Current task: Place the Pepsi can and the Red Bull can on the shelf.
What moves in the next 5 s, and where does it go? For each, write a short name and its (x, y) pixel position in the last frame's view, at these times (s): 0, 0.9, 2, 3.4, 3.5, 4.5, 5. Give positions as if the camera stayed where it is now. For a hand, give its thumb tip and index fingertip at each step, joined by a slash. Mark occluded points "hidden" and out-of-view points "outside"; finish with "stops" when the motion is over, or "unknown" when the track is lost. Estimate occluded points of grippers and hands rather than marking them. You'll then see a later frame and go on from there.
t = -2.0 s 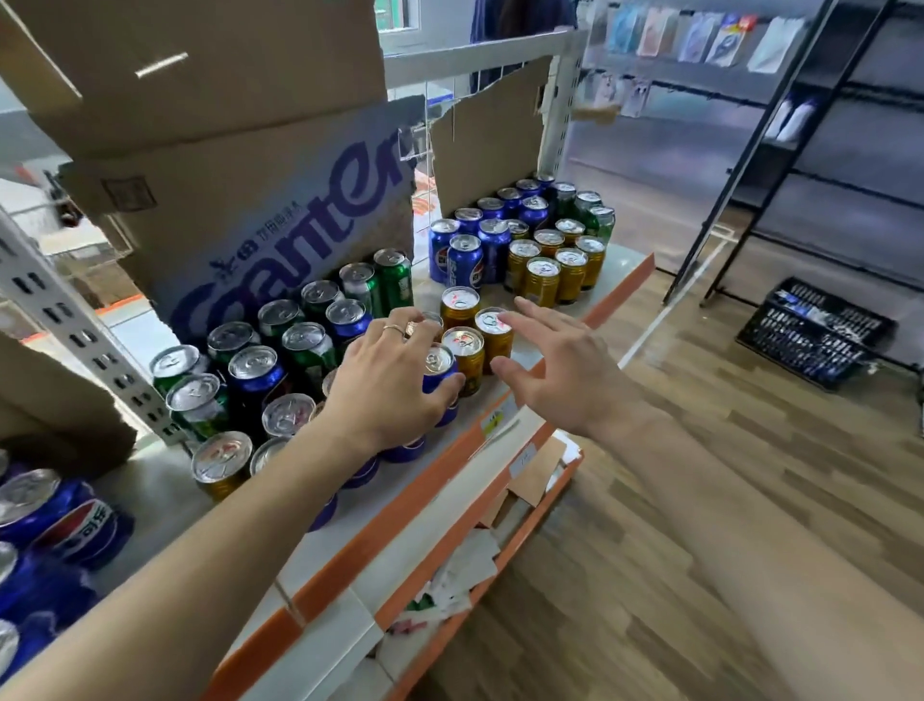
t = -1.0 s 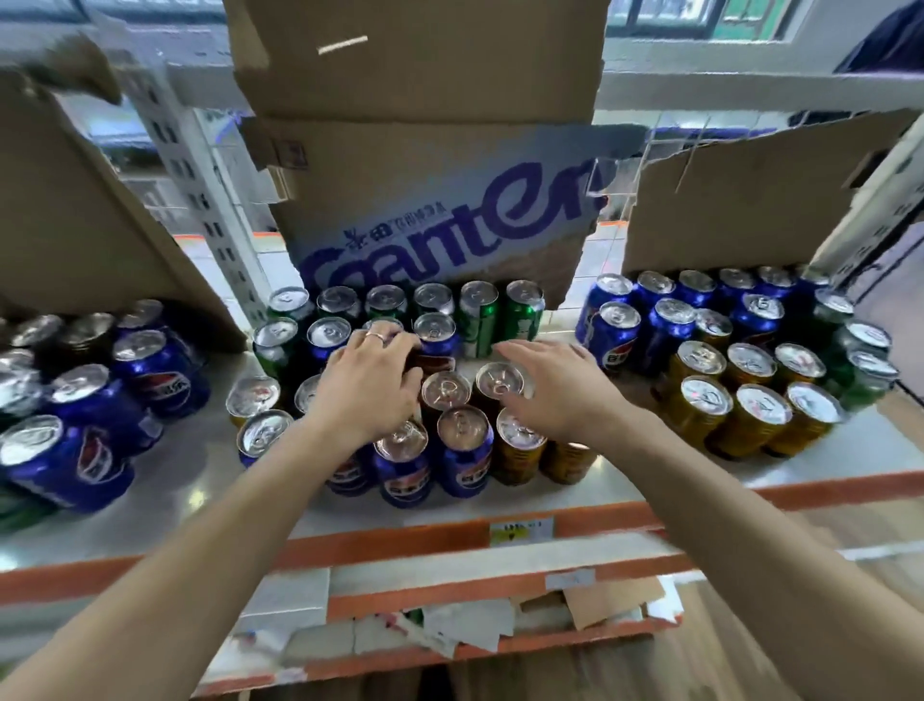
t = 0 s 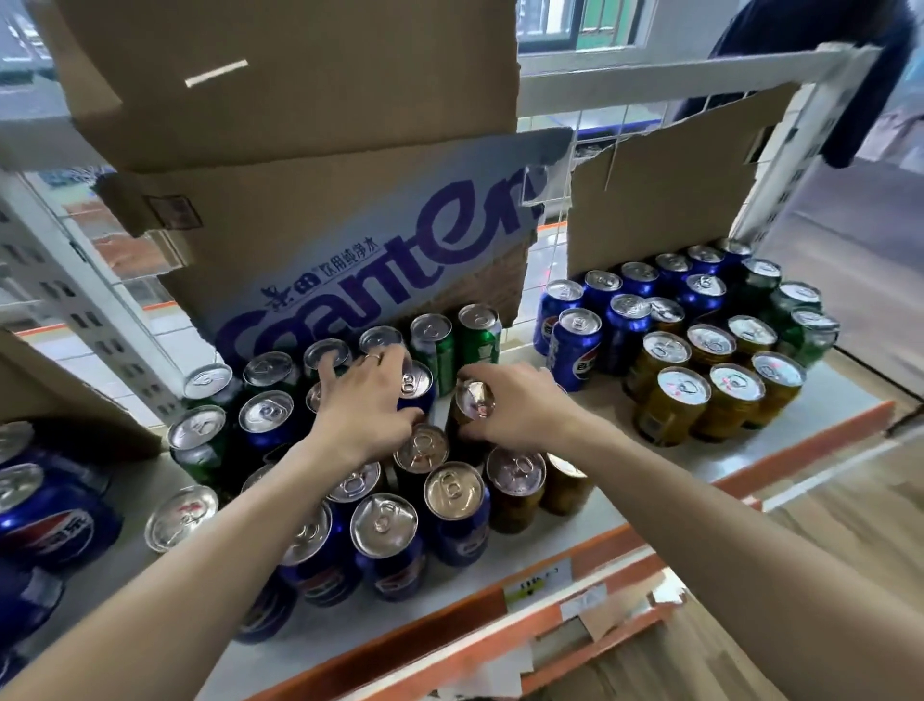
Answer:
blue Pepsi can: (414, 389) (655, 312) (835, 236) (911, 275) (919, 279) hidden hidden
gold Red Bull can: (472, 411) (764, 318) (915, 213) (778, 285) (762, 318) hidden outside
left hand: (420, 407)/(404, 364) (673, 305)/(622, 249) (795, 251)/(769, 228) (674, 327)/(620, 305) (645, 361)/(582, 334) outside outside
right hand: (461, 431)/(462, 368) (746, 305)/(720, 272) (883, 210)/(868, 175) (741, 282)/(699, 239) (718, 314)/(667, 269) unknown

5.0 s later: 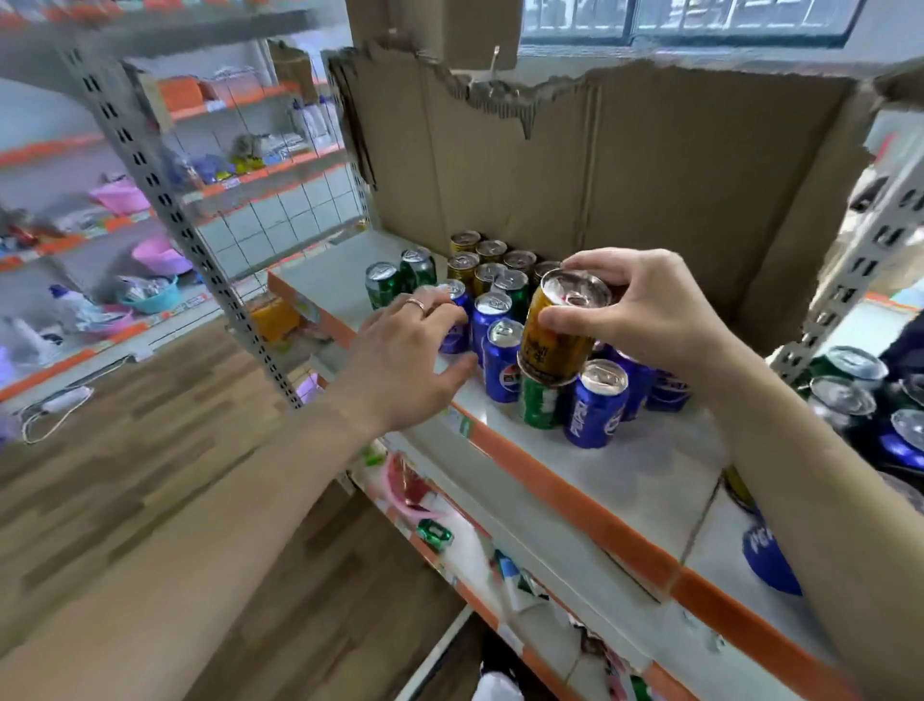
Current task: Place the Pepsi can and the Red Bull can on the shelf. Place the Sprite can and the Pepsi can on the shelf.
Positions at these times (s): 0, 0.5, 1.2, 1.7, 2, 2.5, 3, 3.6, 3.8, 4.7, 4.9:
gold Red Bull can: (562, 328) (557, 238) (539, 234) (526, 242) (518, 253) (521, 279) (523, 290) (508, 274) stops
green Sprite can: (384, 285) (384, 285) (384, 285) (384, 285) (384, 285) (384, 285) (384, 285) (384, 285) (384, 285) (378, 283) (370, 262)
blue Pepsi can: (453, 314) (453, 314) (453, 314) (453, 314) (453, 314) (453, 314) (453, 314) (453, 314) (453, 314) (446, 314) (434, 287)
left hand: (477, 352)/(464, 314) (500, 265)/(495, 239) (520, 287)/(525, 282) (499, 294)/(523, 288) (491, 262)/(484, 268) (480, 277)/(499, 261) (480, 272)/(506, 259) (449, 243)/(467, 225) (416, 241)/(428, 237) (373, 289)/(389, 263) (362, 257)/(381, 239)
right hand: (544, 315)/(559, 263) (539, 235)/(561, 194) (524, 230)/(554, 209) (513, 239)/(541, 219) (508, 257)/(525, 237) (516, 296)/(522, 261) (532, 309)/(515, 270) (512, 271)/(507, 241) (467, 263)/(469, 236) (420, 314)/(444, 275) (406, 289)/(435, 245)

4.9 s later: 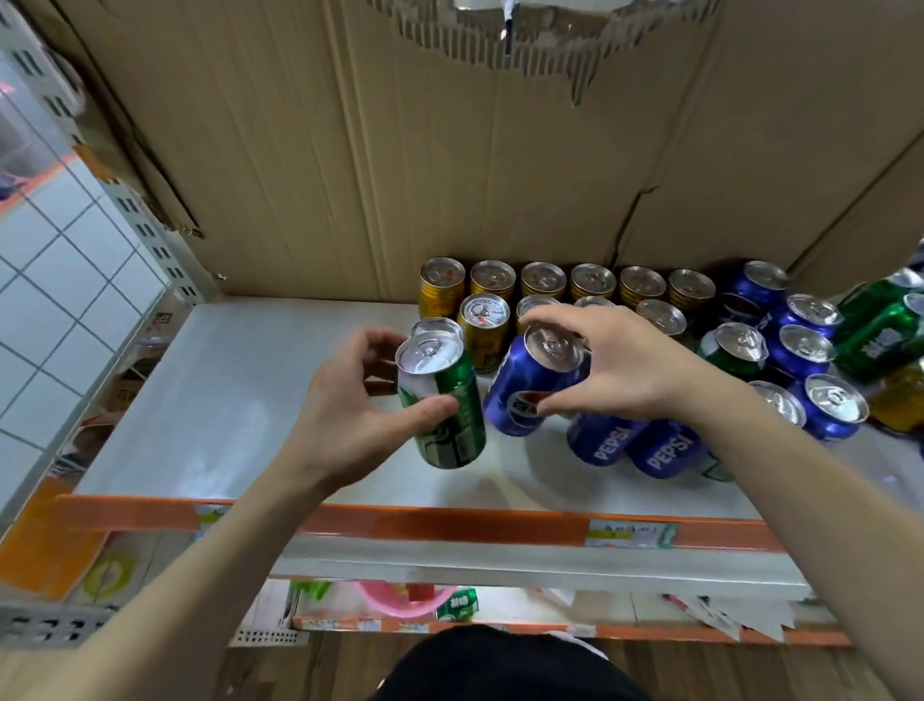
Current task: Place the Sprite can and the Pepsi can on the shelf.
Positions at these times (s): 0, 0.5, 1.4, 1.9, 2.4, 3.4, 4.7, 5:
green Sprite can: (440, 399) (422, 320) (757, 393) outside outside outside hidden outside
blue Pepsi can: (531, 380) (575, 320) outside outside outside outside outside outside
left hand: (454, 406)/(415, 346) (396, 264)/(441, 265) (844, 326)/(777, 328) outside outside outside outside outside
right hand: (535, 414)/(517, 318) (578, 327)/(588, 246) outside outside outside outside outside outside

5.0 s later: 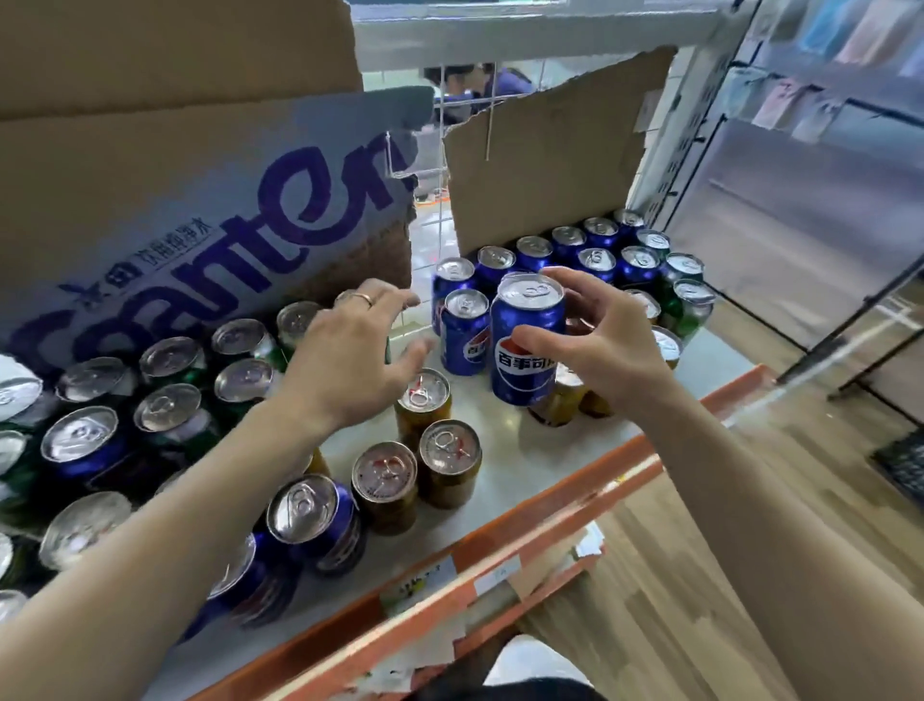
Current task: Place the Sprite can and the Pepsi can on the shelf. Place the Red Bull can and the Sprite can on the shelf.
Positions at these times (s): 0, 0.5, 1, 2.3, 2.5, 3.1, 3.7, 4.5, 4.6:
gold Red Bull can: (664, 350) (664, 350) (664, 350) (664, 350) (664, 350) (664, 350) (666, 359) (686, 303) (681, 308)
green Sprite can: (687, 309) (687, 309) (687, 309) (687, 309) (687, 309) (687, 309) (695, 316) (703, 323) (711, 323)
left hand: (431, 339)/(415, 301) (477, 348)/(448, 316) (482, 359)/(448, 331) (648, 409)/(624, 362) (659, 401)/(629, 359) (699, 362)/(636, 326) (679, 375)/(643, 311) (706, 295)/(663, 292) (703, 297)/(655, 296)
right hand: (517, 338)/(538, 272) (500, 337)/(504, 282) (513, 356)/(503, 309) (717, 385)/(715, 335) (723, 381)/(720, 335) (718, 319)/(714, 276) (692, 329)/(702, 288) (699, 342)/(699, 292) (708, 334)/(704, 287)

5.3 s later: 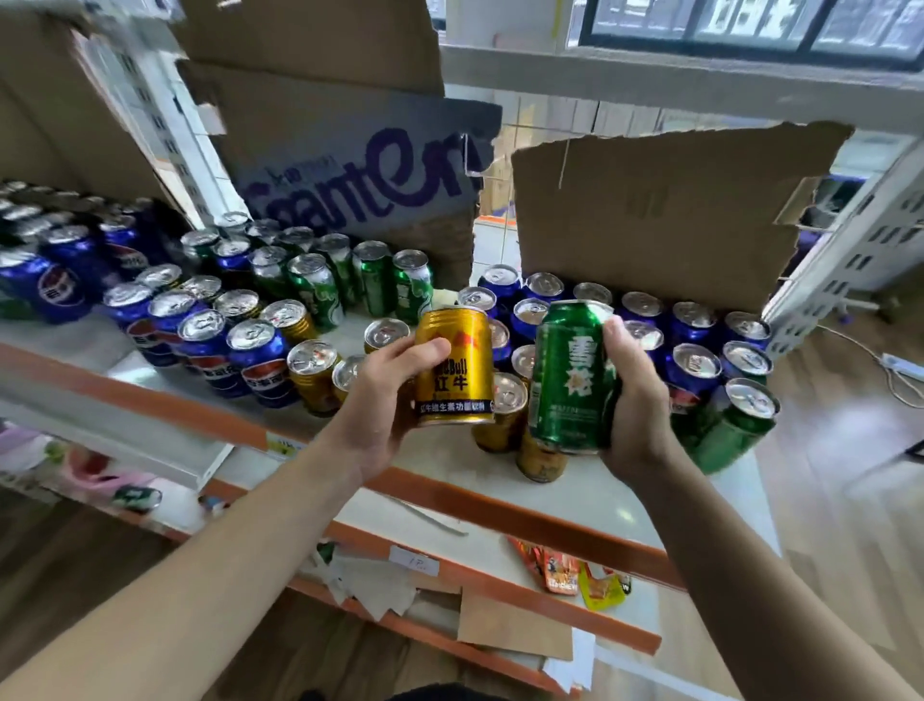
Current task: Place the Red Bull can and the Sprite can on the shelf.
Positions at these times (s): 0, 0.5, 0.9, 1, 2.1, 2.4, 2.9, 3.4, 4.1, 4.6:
gold Red Bull can: (453, 364) (250, 340) (173, 295) (177, 289) (222, 250) (181, 234) outside outside outside (44, 181)
green Sprite can: (573, 377) (300, 320) (254, 272) (264, 263) (327, 286) (308, 287) (308, 287) hidden hidden hidden
left hand: (445, 348)/(462, 344) (227, 308)/(262, 315) (157, 268)/(186, 258) (161, 263)/(187, 250) (214, 230)/(228, 218) (181, 218)/(183, 198) outside outside outside (39, 175)/(51, 160)
right hand: (602, 311)/(556, 325) (309, 278)/(322, 280) (248, 267)/(302, 220) (258, 260)/(313, 216) (320, 288)/(358, 249) (263, 241)/(288, 200) (20, 234)/(37, 195) outside outside/(23, 180) (48, 166)/(73, 159)

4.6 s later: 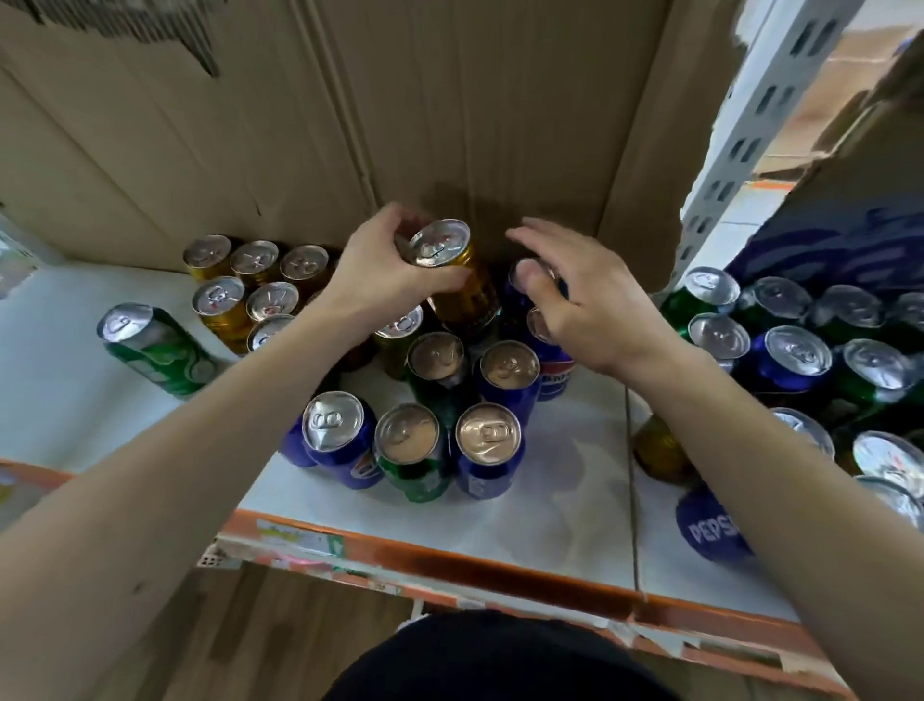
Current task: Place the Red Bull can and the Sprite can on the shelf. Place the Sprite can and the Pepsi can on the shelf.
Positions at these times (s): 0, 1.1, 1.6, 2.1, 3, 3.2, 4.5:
gold Red Bull can: (453, 275) (463, 324) (454, 334) (454, 334) hidden hidden hidden
green Sprite can: (439, 371) (439, 371) (429, 377) (412, 371) (335, 377) (422, 448) hidden
blue Pepsi can: (510, 379) (510, 379) (514, 374) (512, 370) (550, 372) (633, 469) hidden
left hand: (477, 273)/(435, 228) (484, 325)/(443, 286) (450, 383)/(434, 338) (447, 376)/(414, 352) (347, 271)/(387, 310) (453, 335)/(498, 373) unknown
right hand: (525, 262)/(510, 230) (513, 288)/(503, 270) (534, 396)/(497, 326) (508, 405)/(498, 332) (587, 329)/(575, 288) (706, 442)/(634, 391) unknown

